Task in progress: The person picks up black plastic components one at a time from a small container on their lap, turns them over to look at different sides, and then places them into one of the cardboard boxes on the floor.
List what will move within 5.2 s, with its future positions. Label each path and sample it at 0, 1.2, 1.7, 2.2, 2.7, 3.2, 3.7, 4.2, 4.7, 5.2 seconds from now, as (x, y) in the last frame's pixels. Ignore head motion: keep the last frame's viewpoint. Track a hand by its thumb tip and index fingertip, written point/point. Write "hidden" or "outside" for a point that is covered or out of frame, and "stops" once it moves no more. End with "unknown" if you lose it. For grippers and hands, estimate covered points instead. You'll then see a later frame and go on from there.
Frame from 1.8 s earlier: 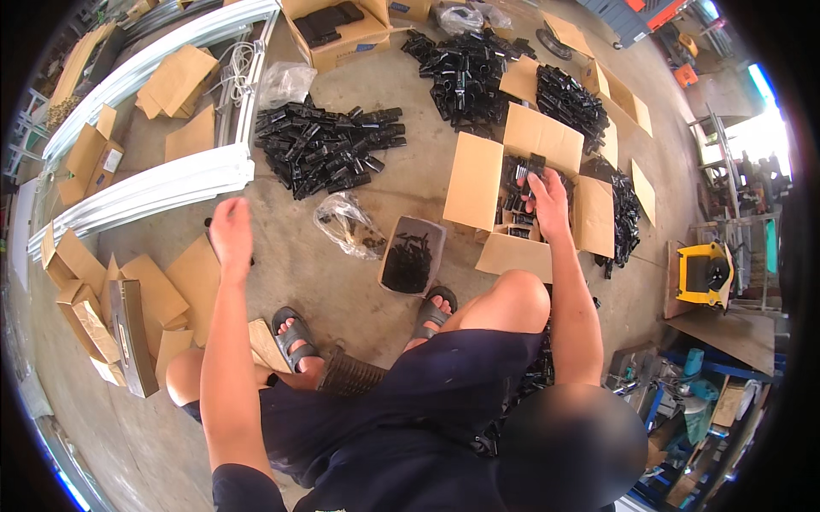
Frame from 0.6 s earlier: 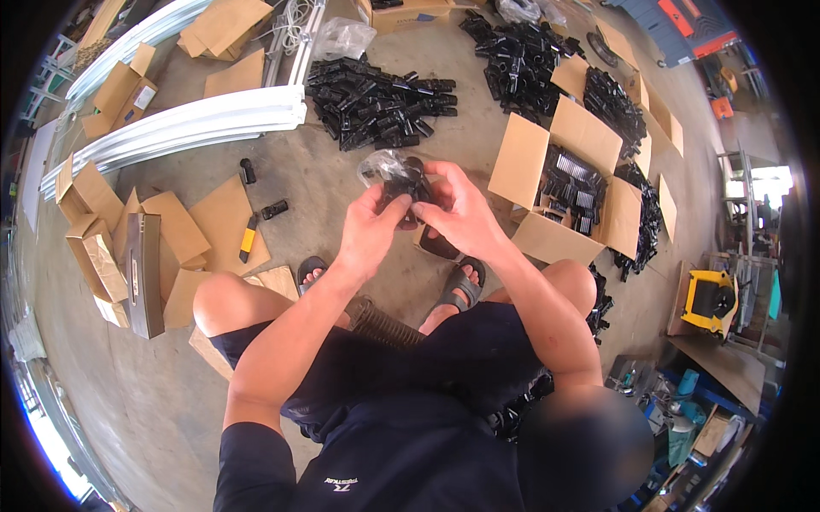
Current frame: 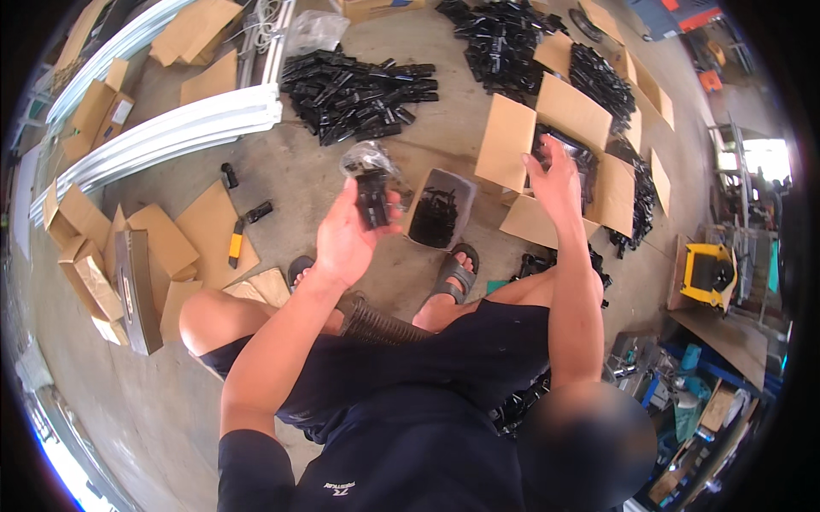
black plastic clamp half: (373, 201) (382, 193) (375, 195) (376, 190) (379, 185) (366, 185) (370, 182) (370, 187) (386, 201) (397, 218)
black plastic clamp half: (543, 152) (411, 187) (408, 179) (387, 191) (388, 186) (375, 187) (376, 179) (375, 182) (389, 197) (402, 213)
left hand: (354, 182)/(387, 183) (377, 186)/(391, 178) (369, 191)/(372, 168) (380, 202)/(375, 177) (389, 206)/(394, 191) (377, 196)/(385, 187) (379, 204)/(337, 157) (382, 203)/(338, 153) (390, 222)/(365, 161) (404, 235)/(374, 168)
right hand: (511, 163)/(518, 151) (432, 178)/(416, 178) (416, 195)/(413, 166) (388, 218)/(392, 181) (392, 222)/(396, 179) (425, 178)/(425, 165) (411, 192)/(412, 193) (440, 211)/(440, 208) (438, 211)/(440, 209) (409, 185)/(411, 173)

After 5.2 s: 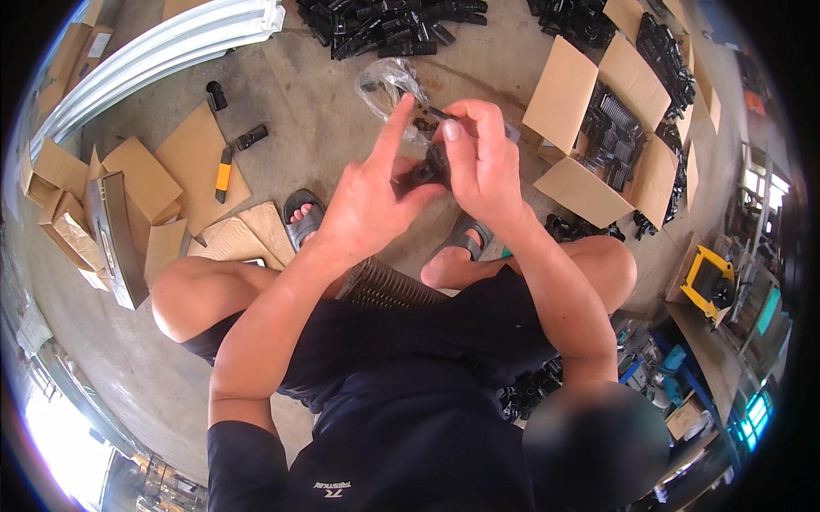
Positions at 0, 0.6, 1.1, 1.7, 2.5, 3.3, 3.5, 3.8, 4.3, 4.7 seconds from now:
black plastic clamp half: (427, 169) (425, 151) (422, 155) (419, 162) (402, 100) (392, 84) (402, 92) (400, 98) (398, 108) (395, 113)
black plastic clamp half: (433, 164) (430, 145) hidden hidden (409, 95) (398, 76) (410, 84) (410, 93) (409, 108) (405, 113)
small black bolt: (439, 114) (445, 111) (427, 149) hidden hidden hidden hidden hidden hidden hidden
left hand: (433, 192)/(400, 99) (415, 177)/(403, 97) (406, 179)/(426, 107) (406, 176)/(423, 106) (390, 135)/(381, 116) (396, 87)/(392, 84) (401, 87)/(398, 82) (388, 102)/(387, 99) (381, 114)/(380, 103) (373, 115)/(374, 107)
right hand: (448, 129)/(453, 113) (459, 121)/(464, 108) (444, 177)/(435, 157) (434, 176)/(428, 158) (430, 126)/(433, 128) (456, 58)/(452, 52) (481, 73)/(476, 59) (439, 101)/(433, 84) (435, 113)/(430, 97) (423, 114)/(423, 102)

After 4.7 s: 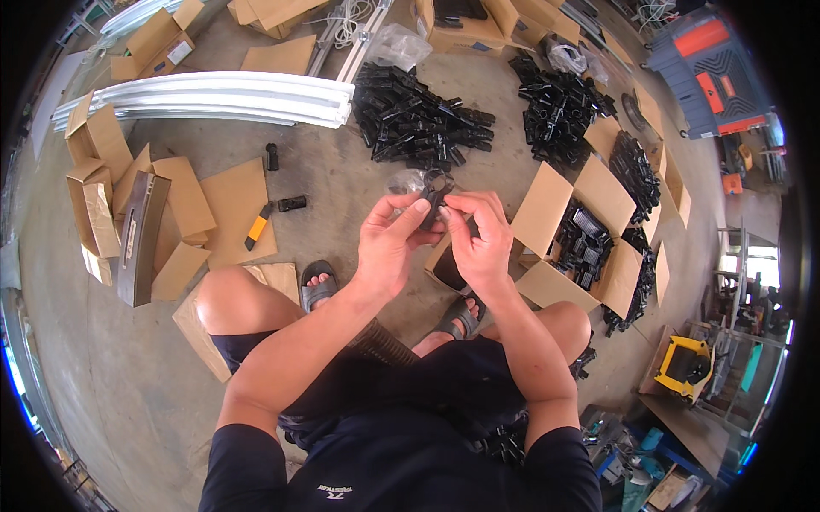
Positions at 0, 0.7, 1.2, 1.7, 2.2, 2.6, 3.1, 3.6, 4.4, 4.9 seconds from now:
black plastic clamp half: (433, 205) (433, 200) (434, 197) (438, 198) (440, 199) (439, 199) (438, 199) (440, 201) (443, 202) (400, 207)
black plastic clamp half: (439, 206) (440, 201) (441, 197) (445, 198) (447, 199) (445, 199) (444, 199) (446, 201) (449, 202) (405, 206)
left hand: (420, 203)/(420, 199) (419, 204)/(420, 201) (420, 204)/(419, 201) (426, 208)/(424, 204) (427, 209)/(425, 205) (426, 208)/(425, 205) (427, 208)/(427, 204) (429, 210)/(429, 203) (431, 211)/(430, 205) (396, 194)/(394, 194)
right hand: (450, 209)/(453, 200) (451, 211)/(450, 201) (453, 213)/(449, 202) (452, 215)/(456, 204) (457, 214)/(458, 204) (454, 213)/(460, 205) (451, 213)/(465, 216) (453, 210)/(463, 223) (451, 210)/(462, 217) (444, 212)/(458, 225)

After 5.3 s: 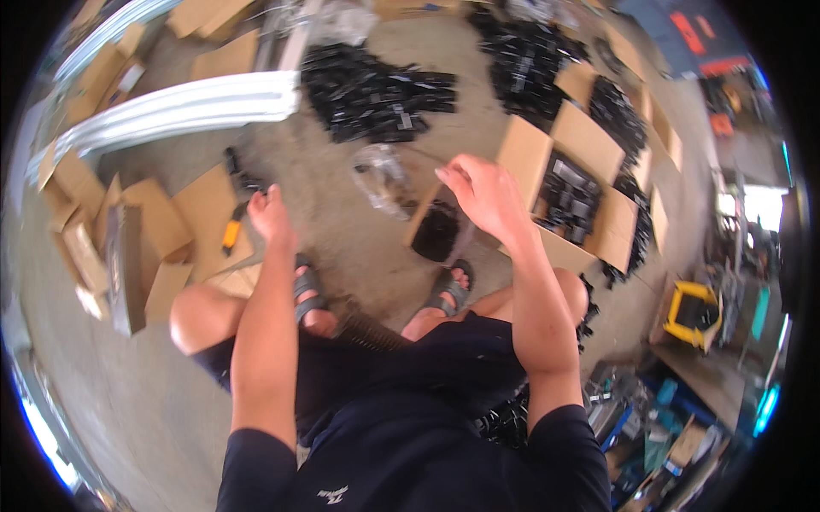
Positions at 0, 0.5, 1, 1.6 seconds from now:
left hand: (276, 184)/(263, 189) (340, 169)/(343, 164) (383, 207)/(391, 205) (442, 213)/(460, 195)
right hand: (450, 174)/(464, 178) (553, 195)/(560, 201) (534, 213)/(540, 212) (490, 218)/(488, 216)

